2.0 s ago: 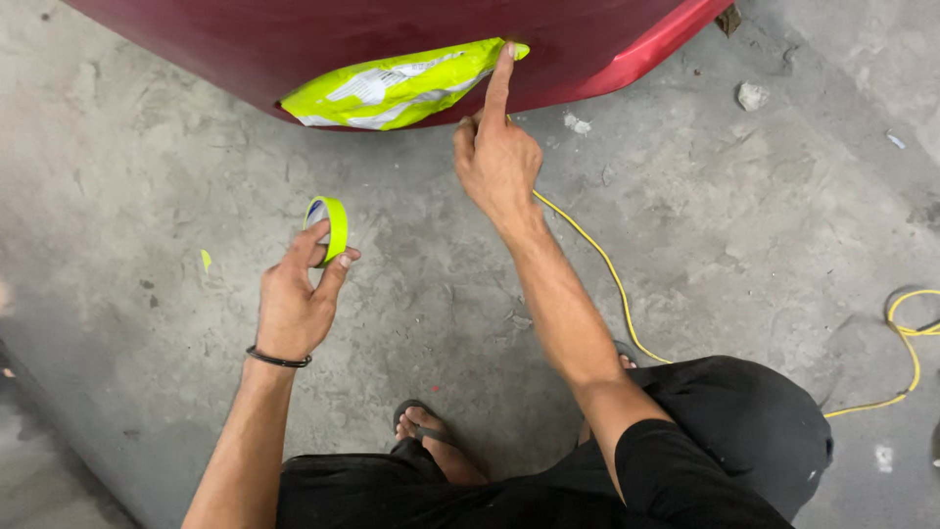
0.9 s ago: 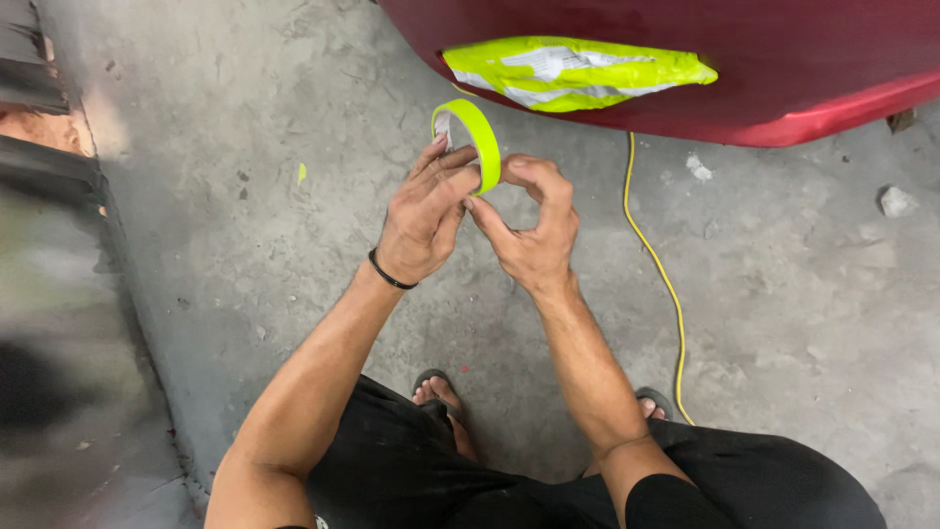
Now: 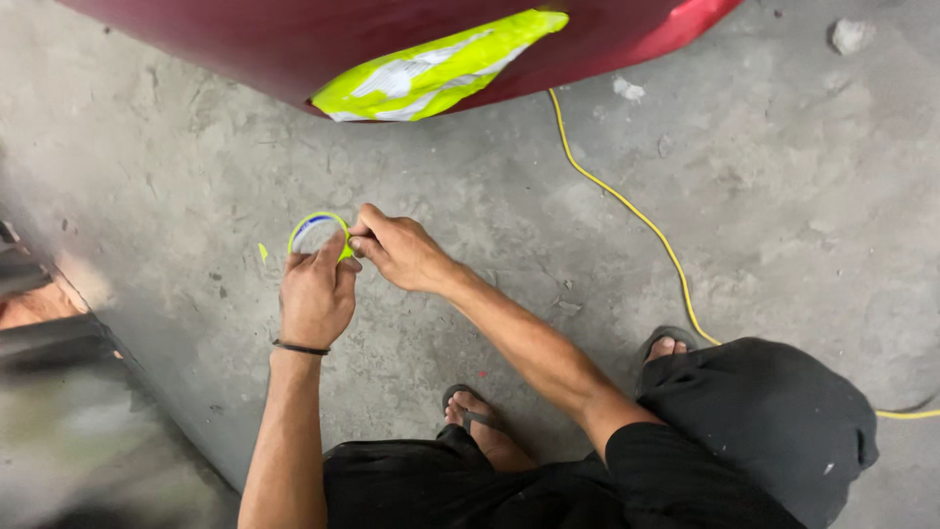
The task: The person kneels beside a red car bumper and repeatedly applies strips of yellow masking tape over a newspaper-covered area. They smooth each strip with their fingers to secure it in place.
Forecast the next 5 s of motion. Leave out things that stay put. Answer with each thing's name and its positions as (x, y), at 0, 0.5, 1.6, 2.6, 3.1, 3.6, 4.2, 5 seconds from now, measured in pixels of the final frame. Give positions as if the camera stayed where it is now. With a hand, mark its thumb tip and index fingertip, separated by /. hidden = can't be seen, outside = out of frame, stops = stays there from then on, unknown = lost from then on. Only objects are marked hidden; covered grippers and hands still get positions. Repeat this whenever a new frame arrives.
yellow masking tape roll: (320, 240) (390, 231) (397, 217) (462, 230) (407, 199) hidden hidden hidden
short yellow tape strip: hidden hidden hidden hidden (458, 217) (543, 82) (528, 79) hidden
left hand: (350, 262)/(345, 233) (388, 249)/(396, 234) (407, 238)/(411, 216) (464, 246)/(471, 228) (379, 209)/(383, 214) (487, 144)/(509, 86) (506, 91)/(515, 52) (474, 133)/(465, 114)
right hand: (355, 244)/(360, 229) (480, 153)/(479, 126) (421, 217)/(415, 194) (476, 217)/(468, 208) (483, 199)/(483, 193) (558, 84)/(548, 96) (544, 79)/(535, 91) (531, 66)/(525, 84)

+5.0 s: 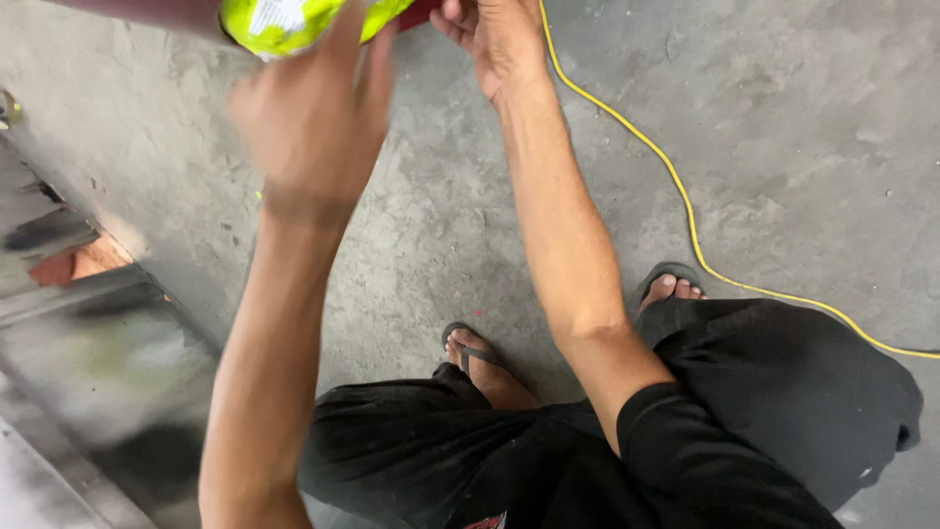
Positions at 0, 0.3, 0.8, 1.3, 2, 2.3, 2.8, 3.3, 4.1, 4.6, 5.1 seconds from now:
yellow masking tape roll: hidden (290, 280) (358, 173) (363, 230) (395, 210) (395, 207) (395, 205) hidden hidden hidden (296, 72)
left hand: (368, 59)/(354, 35) (270, 231)/(256, 222) (365, 131)/(334, 80) (362, 189)/(346, 162) (398, 164)/(382, 140) (397, 162)/(382, 138) (396, 161)/(379, 136) (355, 360)/(352, 352) (388, 406)/(390, 397) (403, 354)/(405, 347) (377, 42)/outside

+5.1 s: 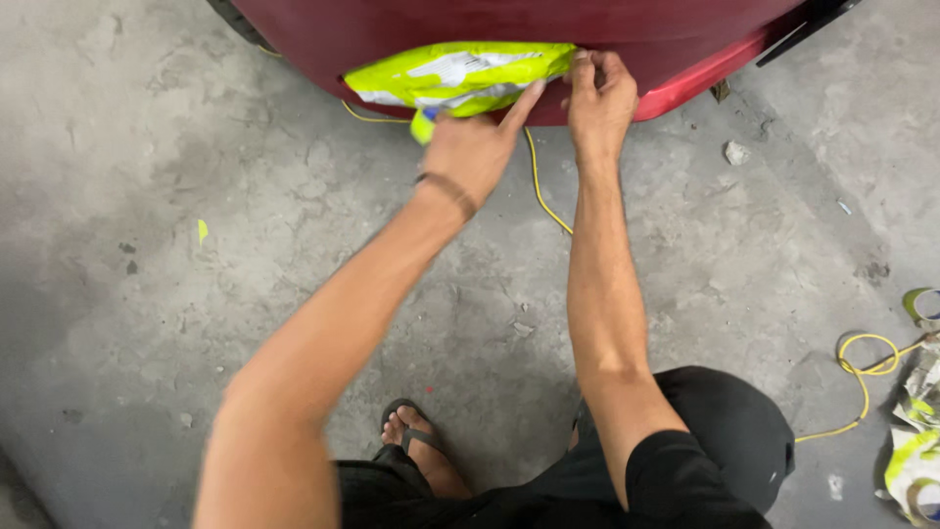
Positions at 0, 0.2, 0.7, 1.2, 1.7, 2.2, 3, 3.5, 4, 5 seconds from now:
yellow masking tape roll: (426, 125) (441, 98) (440, 96) (425, 115) (385, 167) outside (547, 168) (726, 161) (707, 196) (697, 164)
left hand: (492, 130)/(542, 69) (510, 104)/(558, 39) (496, 95)/(557, 42) (485, 128)/(536, 52) (392, 175)/(384, 115) (544, 23)/outside outside outside outside outside
right hand: (580, 42)/(573, 52) (584, 42)/(573, 50) (575, 55)/(565, 74) (593, 63)/(598, 55) (572, 53)/(580, 56) (548, 82)/(550, 15) (553, 189)/(555, 179) (711, 179)/(726, 185) (686, 222)/(700, 216) (682, 185)/(683, 183)

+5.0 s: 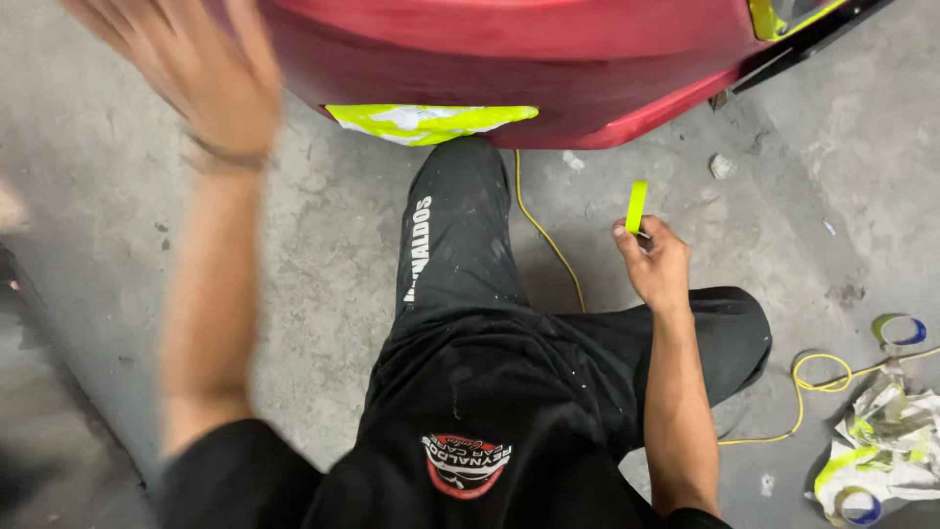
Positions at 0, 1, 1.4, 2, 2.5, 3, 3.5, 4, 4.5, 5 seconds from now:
yellow masking tape roll: (636, 207) (600, 227) (606, 223) (550, 218) (515, 211) (515, 227) (477, 244) (439, 237) (402, 195) (407, 185)
left hand: (256, 23)/outside (474, 176)/(507, 129) (454, 173)/(460, 119) (536, 252)/(545, 219) (520, 256)/(535, 228) (512, 274)/(532, 237) (491, 286)/(504, 243) (447, 266)/(456, 243) (396, 126)/(395, 148) (395, 132)/(402, 150)
right hand: (619, 227)/(624, 222) (585, 246)/(595, 240) (592, 243)/(600, 238) (551, 252)/(544, 245) (546, 262)/(565, 236) (522, 270)/(542, 244) (500, 273)/(513, 241) (476, 256)/(480, 253) (438, 177)/(453, 174) (442, 163)/(456, 158)

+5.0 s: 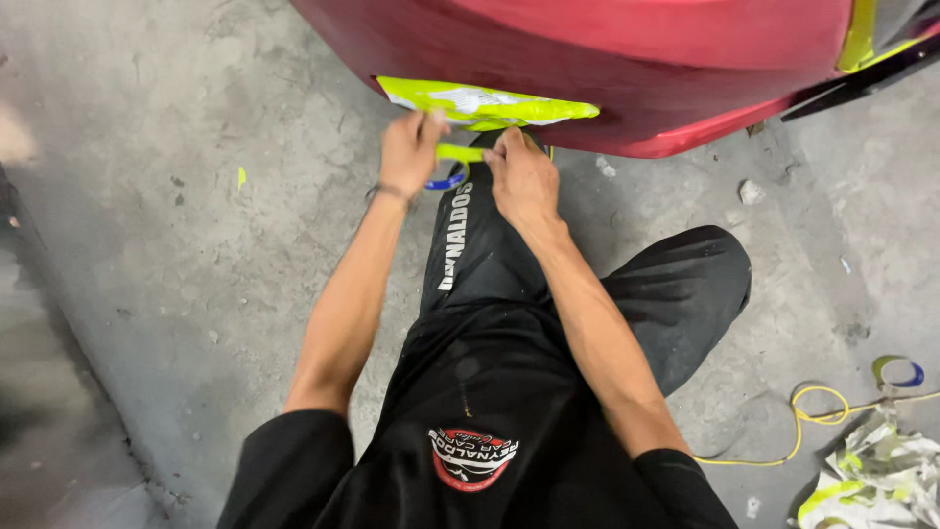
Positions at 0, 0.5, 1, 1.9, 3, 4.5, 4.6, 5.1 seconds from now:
yellow masking tape roll: (446, 172) (441, 204) (446, 159) (413, 101) (421, 93) (567, 224) (601, 228) (608, 214)
short yellow tape strip: (461, 153) (505, 225) (496, 203) (513, 112) hidden hidden hidden hidden
left hand: (444, 116)/(446, 135) (454, 224)/(453, 218) (476, 207)/(471, 206) (497, 108)/(478, 104) (501, 101)/(479, 98) (556, 233)/(560, 211) (587, 236)/(599, 221) (595, 245)/(614, 222)
right hand: (488, 153)/(503, 151) (552, 225)/(565, 219) (519, 200)/(534, 190) (539, 109)/(564, 122) (557, 112)/(572, 142) (585, 232)/(576, 203) (617, 216)/(608, 196) (613, 238)/(630, 206)

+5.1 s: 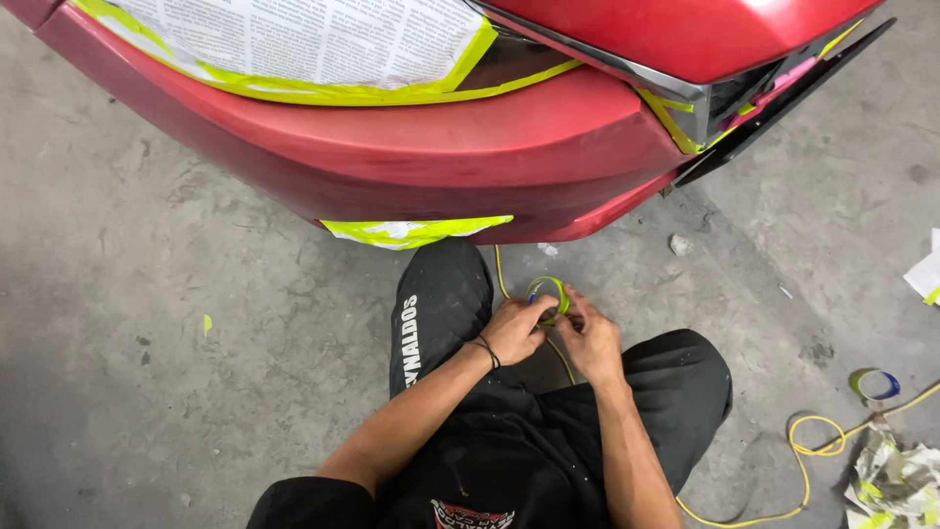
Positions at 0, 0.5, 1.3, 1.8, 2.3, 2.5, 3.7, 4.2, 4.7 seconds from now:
yellow masking tape roll: (548, 298) (546, 289) (554, 276) (543, 272) (530, 284) (525, 287) (436, 184) (461, 249) (365, 295)
long yellow tape strip: hidden hidden hidden hidden hidden hidden (591, 226) (541, 303) (521, 308)
left hand: (543, 328)/(554, 305) (541, 316)/(551, 297) (535, 310)/(546, 299) (534, 313)/(545, 296) (540, 310)/(547, 283) (537, 309)/(542, 290) (480, 242)/(457, 220) (471, 315)/(461, 306) (404, 327)/(406, 325)
right hand: (559, 318)/(566, 286) (553, 309)/(562, 281) (548, 320)/(588, 288) (548, 315)/(570, 296) (549, 297)/(556, 284) (550, 299)/(553, 296) (715, 232)/(721, 234) (534, 321)/(558, 252) (543, 305)/(546, 298)

